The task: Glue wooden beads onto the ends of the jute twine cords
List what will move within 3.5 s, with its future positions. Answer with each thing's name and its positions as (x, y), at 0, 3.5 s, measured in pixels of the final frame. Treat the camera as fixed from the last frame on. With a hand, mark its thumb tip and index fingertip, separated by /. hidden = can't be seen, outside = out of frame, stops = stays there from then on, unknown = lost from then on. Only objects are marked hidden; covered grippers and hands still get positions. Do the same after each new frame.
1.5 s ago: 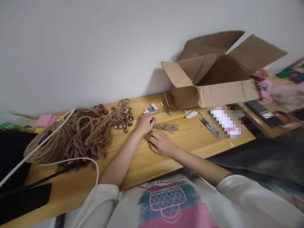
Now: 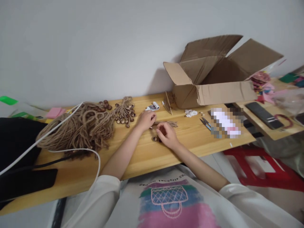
right hand: (157, 130)/(157, 129) (187, 94)/(187, 92)

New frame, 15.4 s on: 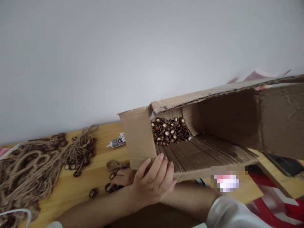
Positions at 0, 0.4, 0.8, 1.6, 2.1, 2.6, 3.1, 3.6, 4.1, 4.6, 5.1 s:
open cardboard box: (199, 130) (201, 125) (210, 127) (199, 126) stops
bunch of brown wooden beads: (112, 184) (112, 184) (112, 184) (112, 184) (126, 178) (132, 176) (131, 173) (132, 173) (135, 174) (134, 184) (127, 188)
left hand: (174, 179)/(172, 165) (174, 174)/(173, 157) (175, 168)/(172, 148) (137, 214)/(121, 179) outside/(89, 204) outside/(68, 227) outside/(102, 202) outside/(116, 191) outside/(125, 183) outside/(122, 188) (63, 192)/(103, 178)

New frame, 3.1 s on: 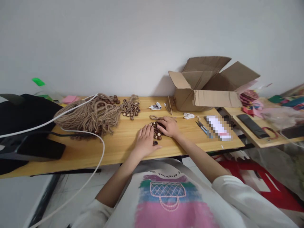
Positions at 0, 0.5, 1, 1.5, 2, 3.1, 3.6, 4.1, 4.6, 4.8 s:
bunch of brown wooden beads: (156, 132) (157, 132) (158, 133) (159, 135) (155, 135) (152, 132) (150, 129) (151, 129) (152, 128) (153, 128)
left hand: (160, 146)/(153, 127) (162, 143)/(161, 121) (164, 141)/(164, 119) (164, 134)/(164, 121) (144, 107)/(154, 112) (145, 109)/(156, 113) (148, 108)/(156, 114) (150, 109)/(157, 113) (155, 112)/(159, 114) (155, 112)/(159, 114)
right hand: (157, 126)/(157, 122) (159, 123)/(159, 123) (164, 117)/(163, 121) (163, 118)/(161, 118) (153, 138)/(146, 123) (149, 135)/(146, 124) (147, 127)/(147, 124) (146, 125)/(146, 124) (148, 125)/(146, 125) (150, 123)/(147, 124)

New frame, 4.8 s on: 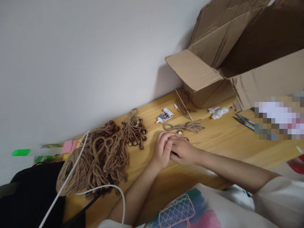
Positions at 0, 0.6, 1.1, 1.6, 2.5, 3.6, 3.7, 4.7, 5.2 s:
bunch of brown wooden beads: (173, 151) (176, 152) (178, 149) (181, 151) stops
small jute twine bundle: (184, 127) (184, 127) (184, 127) (184, 127) (184, 127) (184, 127) (186, 128) (204, 125) (204, 125)
small glue tube: (165, 116) (165, 116) (165, 116) (165, 116) (165, 116) (165, 116) (165, 116) (177, 124) (176, 134)
left hand: (170, 142)/(176, 135) (170, 144)/(176, 134) (166, 144)/(175, 133) (164, 144)/(178, 138) (177, 142)/(177, 144) (187, 152)/(183, 141) (173, 141)/(174, 136) (181, 136)/(184, 126) (185, 145)/(179, 135)
right hand: (167, 153)/(163, 152) (174, 146)/(170, 152) (182, 142)/(181, 146) (183, 131)/(182, 132) (178, 139)/(176, 139) (195, 115)/(192, 118) (196, 115)/(193, 118) (192, 124)/(181, 117) (183, 133)/(176, 127)

